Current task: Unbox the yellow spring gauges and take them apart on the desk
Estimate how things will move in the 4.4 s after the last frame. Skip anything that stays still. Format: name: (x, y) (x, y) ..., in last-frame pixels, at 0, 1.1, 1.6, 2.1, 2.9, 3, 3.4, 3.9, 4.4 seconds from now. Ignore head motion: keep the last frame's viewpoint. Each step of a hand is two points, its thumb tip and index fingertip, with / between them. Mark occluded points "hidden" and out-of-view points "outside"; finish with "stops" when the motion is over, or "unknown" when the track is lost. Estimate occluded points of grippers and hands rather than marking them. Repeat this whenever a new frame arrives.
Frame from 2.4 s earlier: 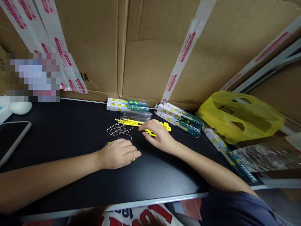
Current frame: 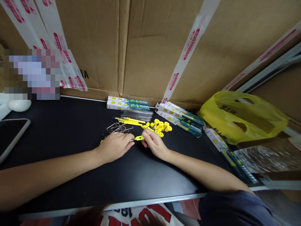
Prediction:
flat yellow slotted hanger tab: (140, 138) (139, 140) (138, 145) (139, 142) stops
metal wire hook: (103, 136) hidden hidden hidden (102, 135) (100, 136) (99, 136) (98, 138) (98, 141)
right hand: (143, 133)/(146, 144) (141, 136)/(140, 142) (138, 147)/(138, 148) (143, 143)/(140, 142) (139, 147)/(138, 146) (138, 147)/(138, 146) (138, 144)/(140, 144) (139, 142)/(140, 141) (140, 140)/(140, 139)

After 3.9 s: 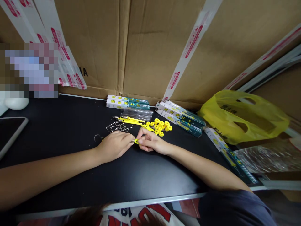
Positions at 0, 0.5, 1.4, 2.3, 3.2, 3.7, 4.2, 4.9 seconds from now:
yellow gauge rod with spring: (117, 141) (117, 140) (116, 140) (116, 140) (117, 142) (122, 154) (136, 162) (127, 152)
flat yellow slotted hanger tab: (137, 141) (138, 141) (137, 141) (141, 140) (149, 132) hidden hidden hidden
metal wire hook: (97, 137) (97, 141) (97, 142) (96, 142) (98, 143) (119, 141) hidden hidden
round yellow end cap: hidden (104, 139) (104, 139) (104, 139) (105, 139) (122, 145) (139, 145) (139, 146)
left hand: (133, 142)/(132, 143) (134, 141)/(133, 141) (132, 141)/(131, 141) (132, 141)/(132, 141) (133, 147)/(135, 143) (136, 175)/(135, 179) (137, 168)/(141, 175) (137, 150)/(137, 143)
right hand: (139, 141)/(140, 140) (140, 139)/(140, 138) (137, 142)/(137, 139) (138, 137)/(139, 144) (151, 137)/(155, 134) (136, 148)/(130, 133) (137, 148)/(135, 145) (135, 150)/(140, 150)

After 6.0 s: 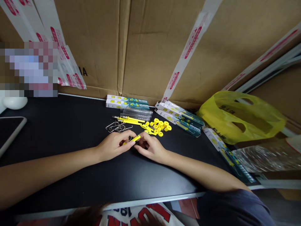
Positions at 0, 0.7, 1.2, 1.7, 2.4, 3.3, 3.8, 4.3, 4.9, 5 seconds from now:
yellow gauge rod with spring: (129, 141) (127, 138) (126, 139) (130, 150) (129, 146) stops
metal wire hook: hidden (142, 136) (141, 141) (139, 146) (139, 146) (137, 137) (139, 136) (139, 139) stops
left hand: (133, 142)/(135, 140) (131, 138)/(136, 133) (131, 137)/(134, 136) (135, 152)/(135, 151) (134, 148)/(135, 145) (134, 145)/(131, 146) (133, 143)/(136, 134) (132, 145)/(141, 134) (133, 145)/(139, 136) (132, 145)/(140, 137)
right hand: (135, 148)/(137, 142) (146, 136)/(145, 140) (137, 146)/(137, 146) (140, 144)/(137, 144) (135, 155)/(137, 140) (135, 149)/(137, 149) (136, 147)/(141, 151) (134, 149)/(136, 155) stops

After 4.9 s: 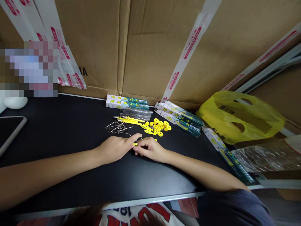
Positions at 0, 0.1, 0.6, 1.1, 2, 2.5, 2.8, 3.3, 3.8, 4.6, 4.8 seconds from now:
left hand: (133, 145)/(139, 135) (132, 145)/(139, 137) (133, 145)/(139, 134) (131, 146)/(140, 134) (132, 146)/(140, 138) (131, 147)/(141, 138) (131, 146)/(140, 137) (132, 145)/(129, 149) (132, 145)/(129, 149) (132, 144)/(130, 147) (133, 145)/(131, 146)

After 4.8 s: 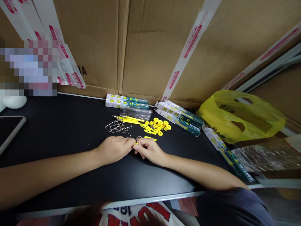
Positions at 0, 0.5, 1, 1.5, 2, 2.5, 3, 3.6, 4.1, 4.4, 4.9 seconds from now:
metal wire hook: (139, 138) (140, 139) (140, 139) (140, 144) (140, 140) (140, 139) (141, 140) (137, 153) (127, 133) (122, 129) hidden
left hand: (132, 144)/(131, 146) (131, 144)/(140, 136) (132, 144)/(131, 146) (133, 147)/(133, 147) (133, 147)/(134, 147) (132, 145)/(135, 144) (132, 145)/(134, 145) (130, 137)/(132, 135) (134, 151)/(134, 150) stops
right hand: (134, 147)/(138, 154) (134, 148)/(138, 156) (133, 147)/(142, 155) (134, 151)/(144, 157) (135, 149)/(139, 159) (135, 146)/(138, 157) (134, 147)/(139, 157) (132, 163)/(140, 171) (126, 135)/(134, 138) (124, 129)/(131, 133) (132, 151)/(137, 155)

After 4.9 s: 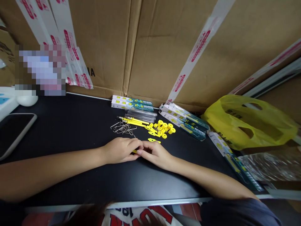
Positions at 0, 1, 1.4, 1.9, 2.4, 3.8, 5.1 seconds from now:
yellow gauge rod with spring: (134, 151) (137, 137) (135, 143) (138, 145) (136, 143) (139, 131) (138, 124)
round yellow end cap: hidden (134, 137) (140, 143) (143, 142) (146, 140) (169, 140) (169, 139)
left hand: (138, 153)/(139, 150) (129, 137)/(133, 135) (135, 144)/(138, 141) (137, 146)/(141, 143) (137, 145)/(143, 140) (138, 132)/(139, 129) (122, 105)/(123, 101)
right hand: (137, 153)/(141, 157) (145, 137)/(150, 142) (140, 146)/(146, 147) (139, 150)/(142, 143) (144, 143)/(144, 140) (165, 141)/(169, 139) (154, 151)/(155, 150)

